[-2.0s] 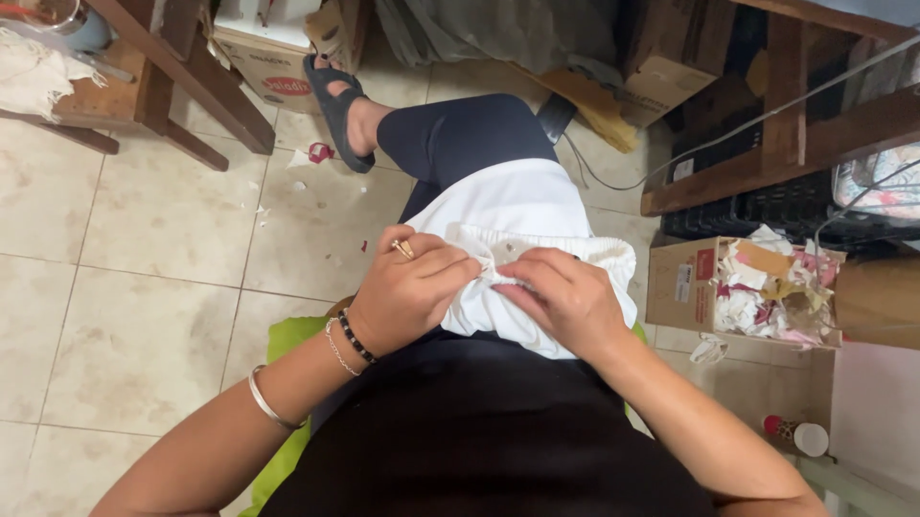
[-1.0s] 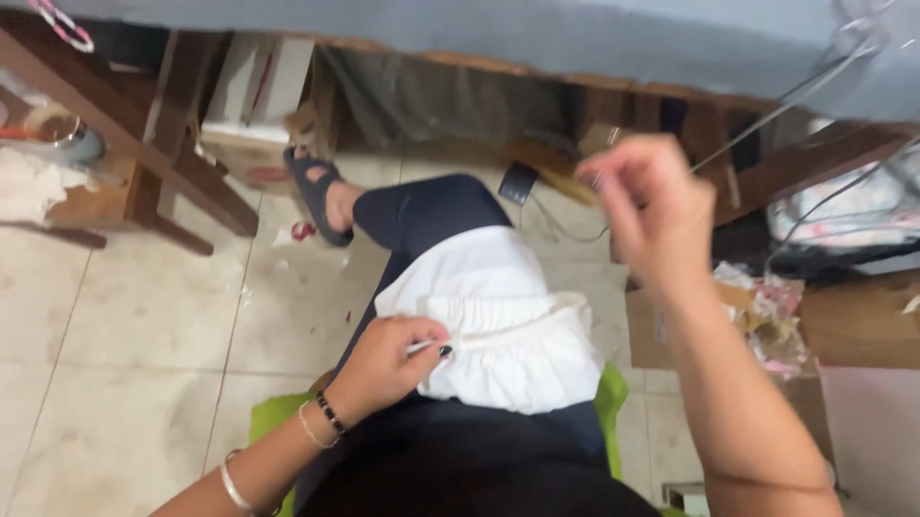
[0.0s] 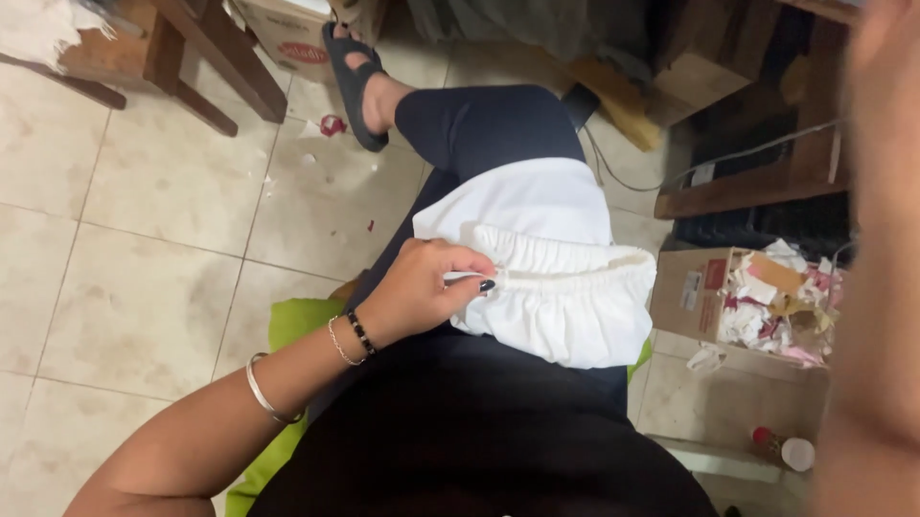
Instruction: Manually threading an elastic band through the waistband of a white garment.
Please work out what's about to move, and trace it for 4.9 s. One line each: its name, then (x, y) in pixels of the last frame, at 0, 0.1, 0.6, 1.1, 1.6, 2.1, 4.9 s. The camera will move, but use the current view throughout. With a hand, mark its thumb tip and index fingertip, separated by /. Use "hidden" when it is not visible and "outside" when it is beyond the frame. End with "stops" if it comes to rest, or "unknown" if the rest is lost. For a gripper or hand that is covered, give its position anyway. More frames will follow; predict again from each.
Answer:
white garment with elastic waistband: (539, 266) (540, 263) (533, 248) (531, 246) (533, 245) (532, 246) (534, 142)
left hand: (482, 282)/(494, 270) (482, 284)/(500, 272) (472, 292)/(494, 288) (488, 301)/(502, 296) (495, 323)/(511, 322) (500, 306)/(505, 298) (518, 150)/(523, 167)
right hand: (775, 63)/(745, 39) (636, 186)/(600, 155) (520, 307)/(519, 293) (518, 309)/(522, 301) (521, 301)/(525, 297) (522, 308)/(523, 307) (536, 120)/(544, 139)

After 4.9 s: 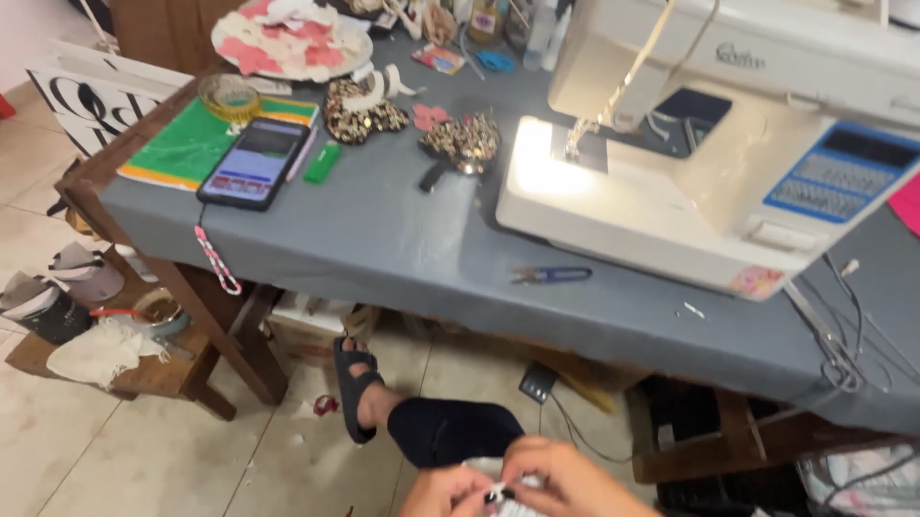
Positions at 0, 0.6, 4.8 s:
white garment with elastic waistband: (500, 491) outside hidden
left hand: (489, 488)/(494, 503) (522, 469)/(532, 466) unknown
right hand: (499, 487)/(506, 498) (546, 479)/(540, 472) (443, 74)/(444, 86)

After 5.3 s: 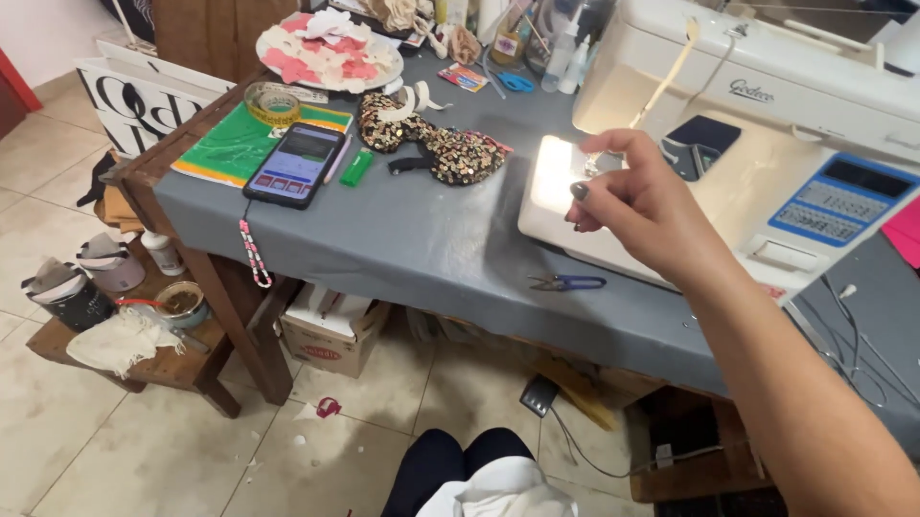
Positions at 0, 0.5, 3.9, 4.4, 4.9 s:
right hand: (585, 193)/(583, 155) (611, 305)/(588, 279) (481, 126)/(469, 123) (485, 152)/(475, 146) (475, 433)/(460, 433)

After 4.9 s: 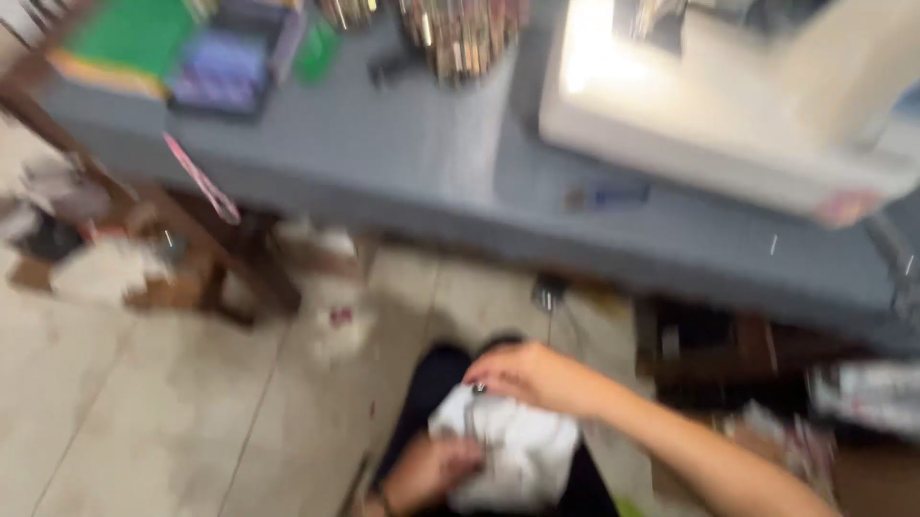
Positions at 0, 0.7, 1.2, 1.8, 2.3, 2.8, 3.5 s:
white garment with elastic waistband: (510, 442) (527, 460) (539, 476) (549, 463) (549, 455) (556, 451) (592, 459)
left hand: (477, 463)/(483, 458) outside outside outside outside outside (511, 485)/(511, 514)
right hand: (485, 383)/(469, 380) outside outside outside outside/(567, 509) (616, 476)/(608, 438) (658, 441)/(615, 407)

